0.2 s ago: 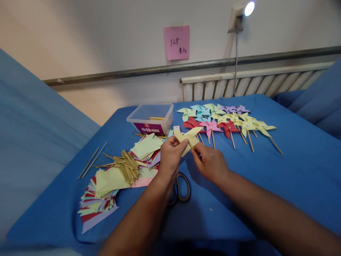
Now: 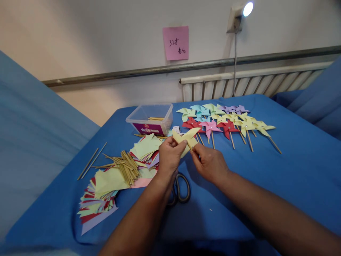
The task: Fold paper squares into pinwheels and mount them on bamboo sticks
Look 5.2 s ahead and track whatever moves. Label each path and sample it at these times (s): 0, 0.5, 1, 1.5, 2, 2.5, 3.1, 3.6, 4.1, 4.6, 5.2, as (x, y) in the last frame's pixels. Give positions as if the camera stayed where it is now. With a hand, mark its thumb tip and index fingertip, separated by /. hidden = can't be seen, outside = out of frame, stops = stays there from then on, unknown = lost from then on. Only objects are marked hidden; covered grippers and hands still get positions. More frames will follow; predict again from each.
yellow paper pinwheel on a bamboo stick: (186, 138) (186, 138) (186, 137) (186, 137) (194, 132) (187, 139) (187, 140) (183, 138) (182, 139) (188, 143) (180, 139)
left hand: (189, 141)/(184, 137) (189, 140)/(184, 137) (192, 142)/(186, 135) (192, 141)/(186, 135) (181, 135)/(175, 130) (188, 139)/(185, 141) (188, 141)/(185, 143) (186, 140)/(183, 140) (187, 141)/(184, 141) (193, 144)/(189, 146) (182, 138)/(179, 140)
right hand: (193, 152)/(194, 155) (193, 151)/(195, 155) (194, 150)/(195, 153) (193, 149)/(194, 152) (193, 141)/(190, 145) (188, 150)/(185, 153) (190, 145)/(193, 145) (193, 143)/(189, 136) (190, 148)/(185, 138) (195, 142)/(194, 130) (180, 156)/(184, 154)

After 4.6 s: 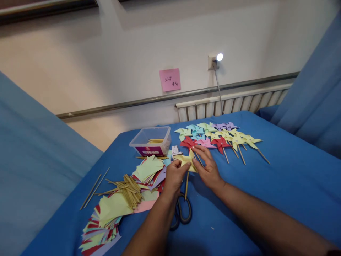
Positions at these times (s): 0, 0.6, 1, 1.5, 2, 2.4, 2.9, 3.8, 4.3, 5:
yellow paper pinwheel on a bamboo stick: (188, 161) (180, 159) (185, 155) (186, 154) (186, 154) (186, 155) (182, 159) (189, 163) stops
left hand: (192, 162)/(189, 164) (182, 158)/(180, 159) (180, 155)/(182, 156) (184, 156)/(185, 156) (183, 156)/(186, 155) (182, 156)/(183, 156) (184, 156)/(183, 155) (192, 162)/(189, 165) (193, 165)/(193, 164) (193, 164)/(192, 160)
right hand: (194, 160)/(192, 149) (181, 174)/(185, 173) (187, 165)/(190, 171) (189, 165)/(191, 170) (189, 165)/(192, 172) (188, 166)/(191, 172) (185, 170)/(186, 176) (190, 160)/(194, 163) (192, 159)/(194, 162) (193, 157)/(195, 162)

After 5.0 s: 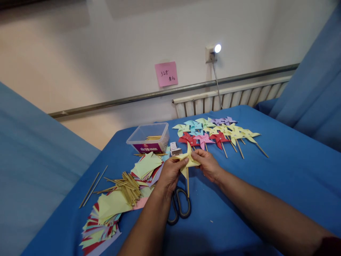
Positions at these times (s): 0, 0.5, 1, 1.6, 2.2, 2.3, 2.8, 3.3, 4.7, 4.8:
yellow paper pinwheel on a bamboo stick: (188, 159) (175, 152) (178, 152) (178, 153) (227, 133) (243, 131) (248, 134) (250, 138) stops
pale green paper square with diagonal cuts: (146, 165) (146, 165) (146, 165) (146, 165) (146, 165) (146, 165) (146, 165) (146, 165) (153, 162) (153, 162)
left hand: (190, 160)/(190, 156) (178, 151)/(175, 149) (180, 152)/(177, 149) (180, 153)/(178, 150) (189, 155)/(187, 151) (191, 156)/(189, 153) (194, 159)/(192, 156) (193, 158)/(191, 156) unknown
right hand: (191, 153)/(193, 158) (185, 158)/(185, 164) (181, 170)/(184, 169) (182, 169)/(185, 171) (227, 150)/(228, 153) (245, 147)/(246, 151) (255, 147)/(254, 150) (223, 145)/(222, 149) (183, 167)/(183, 169) (183, 168)/(183, 169)

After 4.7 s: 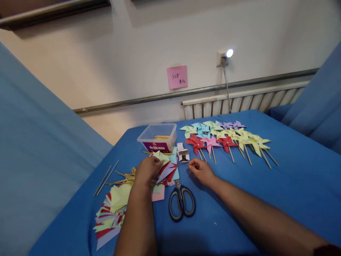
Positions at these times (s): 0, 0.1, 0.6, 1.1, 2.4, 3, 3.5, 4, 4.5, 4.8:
pale green paper square with diagonal cuts: (161, 159) (161, 159) (163, 159) (161, 160) (190, 154) (184, 154) (182, 156) (185, 156) (188, 156) (188, 157)

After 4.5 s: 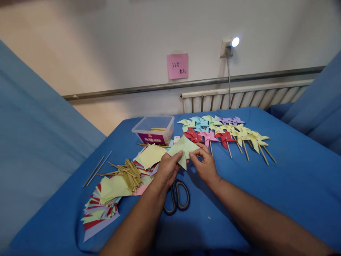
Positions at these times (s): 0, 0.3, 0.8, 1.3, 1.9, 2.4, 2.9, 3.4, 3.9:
pale green paper square with diagonal cuts: (184, 149) (184, 150) (184, 150) (184, 150) (189, 160) (191, 154) (180, 150) (183, 151) (184, 152)
left hand: (186, 152)/(185, 145) (188, 153)/(186, 145) (189, 154)/(187, 147) (186, 153)/(185, 148) (189, 163)/(189, 156) (192, 156)/(193, 155) (182, 152)/(182, 147) (184, 153)/(183, 148) (189, 156)/(189, 154)
right hand: (192, 154)/(191, 158) (191, 154)/(191, 158) (191, 154)/(190, 159) (191, 153)/(194, 148) (187, 160)/(189, 151) (192, 152)/(196, 148) (194, 155)/(196, 143) (187, 161)/(186, 160) (192, 154)/(193, 157)

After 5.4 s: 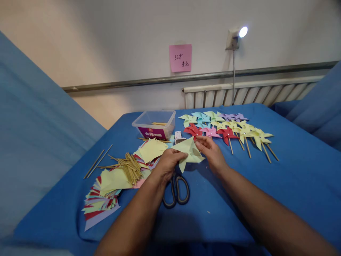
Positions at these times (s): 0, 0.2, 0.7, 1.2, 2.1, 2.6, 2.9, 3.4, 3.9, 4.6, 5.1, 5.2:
pale green paper square with diagonal cuts: (189, 152) (190, 158) (193, 149) (191, 151) (186, 146) (187, 146) (188, 147) (188, 147) (189, 152) (193, 149) (189, 149) (184, 147)
left hand: (190, 156)/(191, 156) (190, 161)/(190, 161) (192, 151)/(190, 149) (192, 151)/(192, 147) (187, 149)/(186, 145) (188, 149)/(187, 146) (188, 149)/(187, 147) (188, 150)/(186, 149) (188, 154)/(188, 155) (193, 151)/(192, 147) (188, 149)/(187, 145) (184, 147)/(183, 143)
right hand: (195, 145)/(196, 140) (190, 154)/(191, 147) (193, 146)/(197, 143) (193, 147)/(197, 143) (191, 150)/(192, 153) (192, 150)/(195, 154) (192, 151)/(194, 154) (192, 151)/(194, 154) (193, 147)/(196, 141) (193, 146)/(198, 145) (194, 147)/(197, 140) (194, 149)/(198, 137)

